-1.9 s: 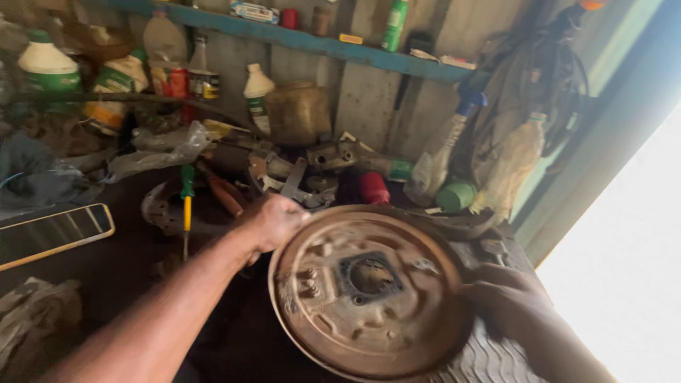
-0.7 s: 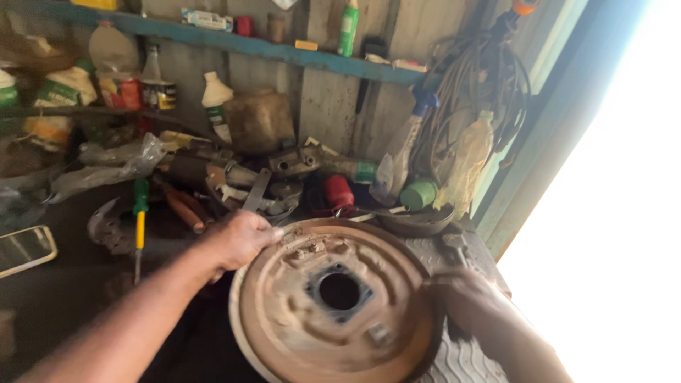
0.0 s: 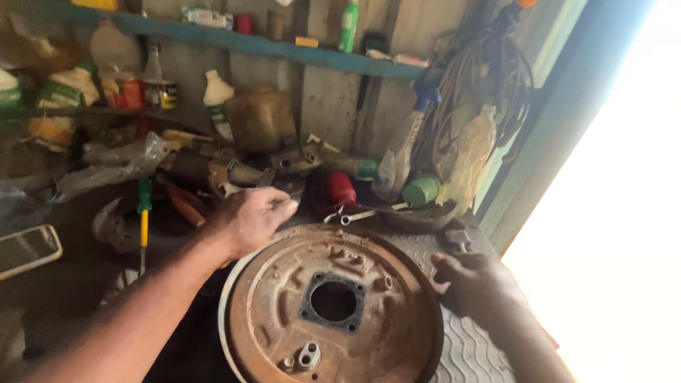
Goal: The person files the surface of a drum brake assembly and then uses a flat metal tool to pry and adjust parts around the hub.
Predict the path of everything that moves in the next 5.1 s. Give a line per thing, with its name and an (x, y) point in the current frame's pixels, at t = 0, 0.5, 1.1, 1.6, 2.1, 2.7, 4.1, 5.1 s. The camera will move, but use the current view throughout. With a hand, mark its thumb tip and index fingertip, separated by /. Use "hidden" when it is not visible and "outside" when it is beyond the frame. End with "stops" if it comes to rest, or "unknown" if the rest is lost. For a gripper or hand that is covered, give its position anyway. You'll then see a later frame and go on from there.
long flat metal blade: (264, 180) (262, 197) (375, 261) (492, 326) (499, 333) (451, 201) (534, 310) (551, 282)
left hand: (291, 205)/(283, 208) (257, 236)/(242, 220) (321, 207)/(314, 189) (272, 248)/(234, 256) (293, 220)/(279, 231) (320, 259)/(296, 239) (315, 284)/(299, 239) (319, 280)/(306, 240)
right hand: (433, 264)/(433, 277) (410, 272)/(417, 270) (424, 235)/(404, 224) (467, 267)/(462, 261) (464, 272)/(458, 278) (446, 255)/(439, 252) (426, 283)/(424, 274) (422, 276)/(419, 266)

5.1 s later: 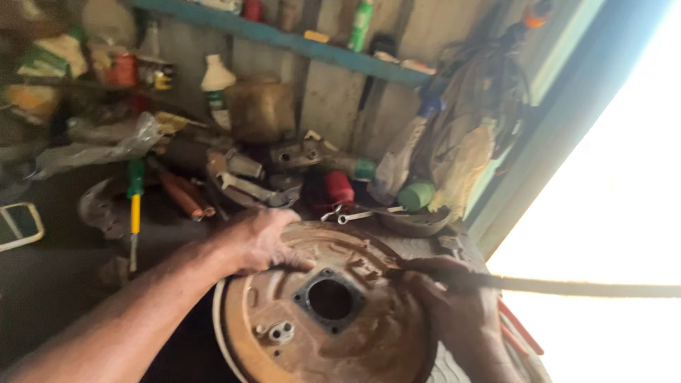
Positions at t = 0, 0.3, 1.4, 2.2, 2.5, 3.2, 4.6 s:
long flat metal blade: (543, 286) (489, 288) (544, 285) (543, 313) (524, 295) (540, 288) (599, 260)
right hand: (415, 275)/(412, 264) (420, 273)/(419, 268) (422, 263)/(418, 258) (415, 272)/(413, 262) (416, 268)/(413, 262) (418, 269)/(414, 262) (494, 256)/(483, 246)

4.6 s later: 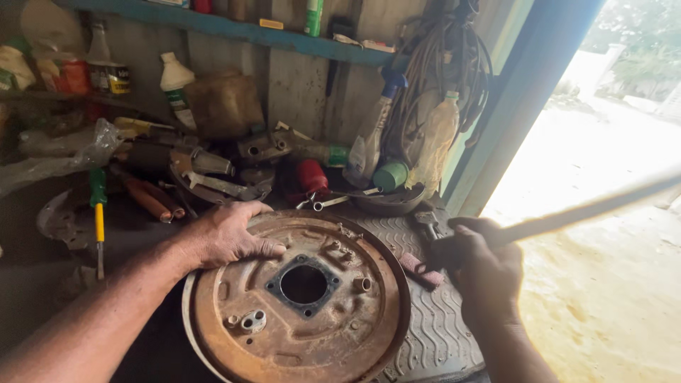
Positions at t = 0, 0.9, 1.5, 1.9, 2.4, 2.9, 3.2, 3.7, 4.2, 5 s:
long flat metal blade: (559, 220) (515, 230) (533, 214) (469, 194) (418, 188) (423, 198) (402, 214) (395, 244) (430, 266) (503, 312)
left hand: (288, 255)/(272, 216) (278, 243)/(271, 222) (279, 245)/(267, 220) (284, 246)/(269, 223) (282, 248)/(269, 220) (290, 252)/(277, 201) (393, 345)/(409, 278) (323, 315)/(325, 242) (325, 304)/(316, 236) (326, 308)/(319, 234)
right hand: (462, 228)/(452, 220) (424, 246)/(428, 252) (427, 244)/(421, 237) (430, 234)/(462, 212) (421, 253)/(419, 227) (428, 240)/(440, 221) (415, 251)/(421, 217) (394, 257)/(396, 232) (441, 193)/(431, 169) (380, 270)/(374, 257)

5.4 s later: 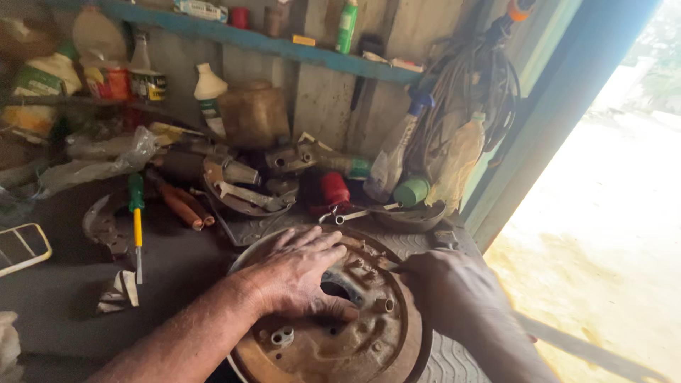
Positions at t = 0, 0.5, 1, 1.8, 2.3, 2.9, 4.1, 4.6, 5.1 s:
long flat metal blade: (527, 326) (526, 331) (520, 322) (515, 325) (501, 310) (491, 303) (513, 292) (533, 290) (492, 278)
right hand: (404, 278)/(396, 270) (396, 277)/(397, 278) (394, 276)/(391, 271) (393, 269)/(392, 271) (390, 265)/(391, 270) (377, 257)/(385, 260) (400, 261)/(406, 264) (394, 262)/(379, 221) (376, 257)/(370, 221)

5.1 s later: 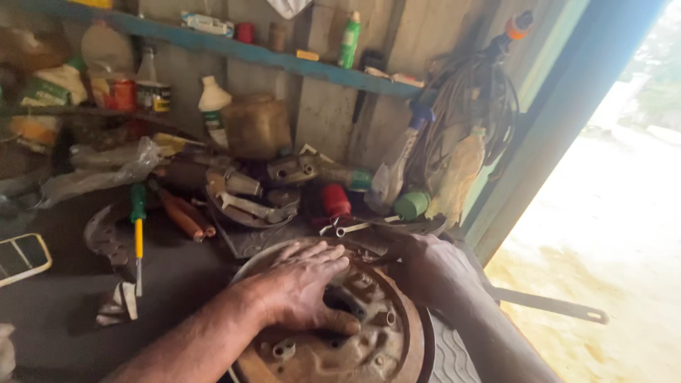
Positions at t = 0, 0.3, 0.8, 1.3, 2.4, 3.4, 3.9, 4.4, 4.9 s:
long flat metal blade: (500, 294) (482, 306) (462, 312) hidden (518, 318) (521, 316) (494, 301) (493, 298) (505, 301)
left hand: (358, 334)/(351, 254) (350, 332)/(345, 243) (353, 332)/(348, 230) (344, 314)/(331, 226) (320, 310)/(333, 244) (321, 302)/(339, 238) (323, 309)/(326, 234) stops
right hand: (384, 270)/(378, 233) (384, 276)/(369, 259) (375, 268)/(365, 245) (391, 272)/(388, 264) (411, 285)/(404, 285) (415, 283)/(410, 279) (388, 279)/(387, 271) (369, 273)/(358, 248) (388, 272)/(379, 253)

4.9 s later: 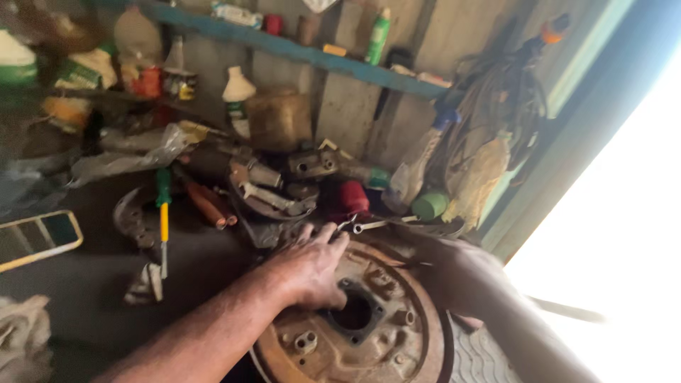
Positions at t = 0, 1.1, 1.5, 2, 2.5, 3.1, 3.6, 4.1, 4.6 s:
long flat metal blade: (524, 300) (525, 304) (515, 297) (505, 291) (489, 292) (507, 308) (463, 281) (473, 284) (490, 295)
left hand: (335, 302)/(340, 231) (333, 301)/(340, 230) (335, 301)/(339, 231) (337, 304)/(334, 212) (335, 304)/(330, 213) (317, 251)/(303, 224) (297, 243)/(307, 245) stops
right hand: (403, 268)/(394, 248) (411, 275)/(404, 257) (393, 270)/(388, 252) (385, 265)/(377, 229) (373, 267)/(373, 246) (399, 279)/(390, 266) (360, 264)/(348, 244) (363, 264)/(353, 244) (370, 263)/(353, 232)

